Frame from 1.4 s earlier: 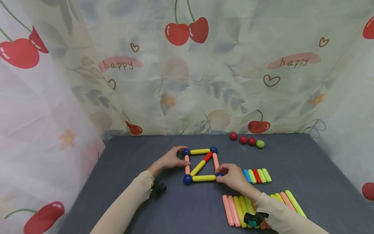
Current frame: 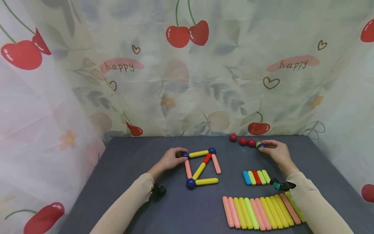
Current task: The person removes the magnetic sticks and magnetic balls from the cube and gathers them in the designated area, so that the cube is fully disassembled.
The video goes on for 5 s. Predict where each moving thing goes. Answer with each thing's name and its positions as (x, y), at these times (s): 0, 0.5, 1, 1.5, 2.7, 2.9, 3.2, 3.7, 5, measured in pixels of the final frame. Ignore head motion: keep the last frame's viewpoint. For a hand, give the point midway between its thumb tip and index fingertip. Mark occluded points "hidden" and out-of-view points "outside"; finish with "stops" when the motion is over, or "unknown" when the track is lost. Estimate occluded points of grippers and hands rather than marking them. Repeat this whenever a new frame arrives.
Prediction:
magnetic stick-and-ball structure: (202, 167) (201, 167) (201, 167) (201, 167) (201, 167) (201, 166) (199, 166) (192, 163) (190, 168)
dark blue magnetic ball: (261, 147) (269, 149) stops
long yellow magnetic stick: (207, 181) (207, 182) (206, 181) (206, 182) (204, 182) (205, 182) (207, 182) (216, 188) (222, 208)
dark blue magnetic ball: (191, 183) (191, 183) (190, 183) (190, 183) (190, 183) (190, 183) (191, 185) (190, 183) (204, 187)
long pink magnetic stick: (188, 169) (188, 170) (188, 169) (188, 169) (188, 169) (188, 169) (187, 171) (183, 171) (190, 180)
long pink magnetic stick: (216, 164) (216, 164) (216, 164) (216, 164) (215, 161) (215, 160) (214, 161) (207, 158) (201, 156)
short red magnetic stick: (207, 159) (208, 158) (207, 158) (207, 159) (207, 158) (207, 158) (206, 158) (197, 155) (192, 158)
left hand: (188, 153) (188, 154) (188, 153) (188, 153) (188, 154) (188, 154) (186, 155) (179, 156) (179, 169)
right hand: (257, 144) (264, 145) (264, 145) (264, 145) (197, 179) (198, 178) (200, 178) (209, 177) (216, 194)

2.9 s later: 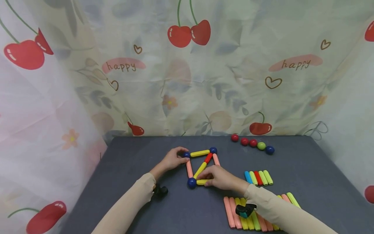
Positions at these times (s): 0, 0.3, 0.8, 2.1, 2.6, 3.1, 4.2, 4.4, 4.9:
magnetic stick-and-ball structure: (202, 166) (200, 166) (193, 163) (191, 168) stops
long yellow magnetic stick: (206, 182) (209, 182) (217, 189) (223, 209) (224, 211) stops
dark blue magnetic ball: (192, 183) (192, 185) (191, 183) (206, 187) (210, 187) (210, 187) (212, 181) stops
long pink magnetic stick: (189, 169) (188, 170) (184, 171) (191, 180) (195, 183) (194, 183) (197, 181) stops
long pink magnetic stick: (216, 161) (215, 161) (208, 158) (203, 156) (200, 157) stops
short red magnetic stick: (209, 158) (207, 158) (199, 155) (193, 158) (192, 161) stops
left hand: (189, 154) (187, 155) (180, 156) (180, 169) (181, 176) (183, 158) stops
right hand: (200, 178) (201, 178) (210, 177) (217, 194) (218, 196) (211, 181) (209, 179) stops

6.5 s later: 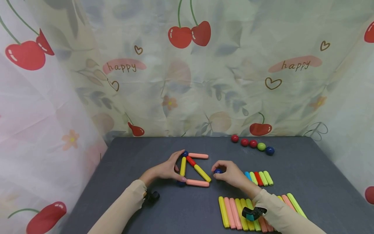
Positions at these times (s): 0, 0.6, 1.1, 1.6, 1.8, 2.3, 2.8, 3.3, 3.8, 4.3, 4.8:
dark blue magnetic ball: (218, 172) (234, 147) stops
long yellow magnetic stick: (203, 173) (203, 172) (203, 172) (203, 172) (203, 172) (204, 172) (203, 172) (204, 171) (198, 166) stops
right hand: (212, 171) (230, 145) (235, 143) (234, 143) (235, 143) (236, 143) (235, 139) (210, 152) (193, 176) stops

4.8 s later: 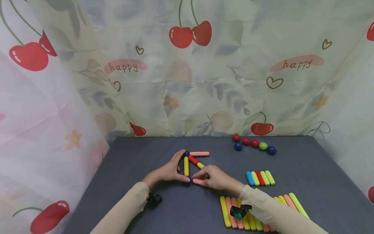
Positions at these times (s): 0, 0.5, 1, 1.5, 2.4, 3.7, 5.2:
long pink magnetic stick: (202, 183) (206, 186) (215, 196) (218, 203) (220, 211) stops
long yellow magnetic stick: (201, 166) (201, 165) (206, 170) (207, 170) (206, 170) (208, 170) (213, 202)
right hand: (195, 177) (200, 176) (210, 183) (212, 189) (214, 195) (199, 163) (208, 189)

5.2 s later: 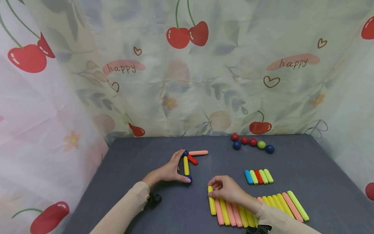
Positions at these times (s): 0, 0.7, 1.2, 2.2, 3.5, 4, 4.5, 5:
long yellow magnetic stick: (212, 201) (213, 207) stops
long pink magnetic stick: (198, 153) (198, 153) (198, 153) (198, 153) (197, 154) (198, 152) (202, 163) (201, 186)
right hand: (207, 188) (208, 193) (208, 194) (198, 153) (191, 150) (193, 148) (196, 155) (197, 174)

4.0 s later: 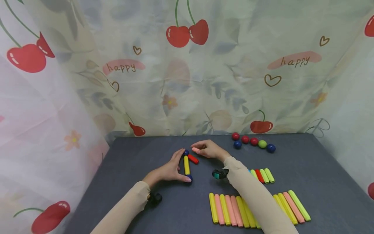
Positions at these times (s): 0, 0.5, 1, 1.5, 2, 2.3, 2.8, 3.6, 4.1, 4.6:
long pink magnetic stick: (198, 151) (203, 163) (201, 186) (205, 198) (207, 203) (208, 205) (208, 207) stops
right hand: (194, 148) (197, 154) (198, 174) (201, 185) (202, 189) (204, 191) (203, 194) (204, 184) (192, 152) (190, 153)

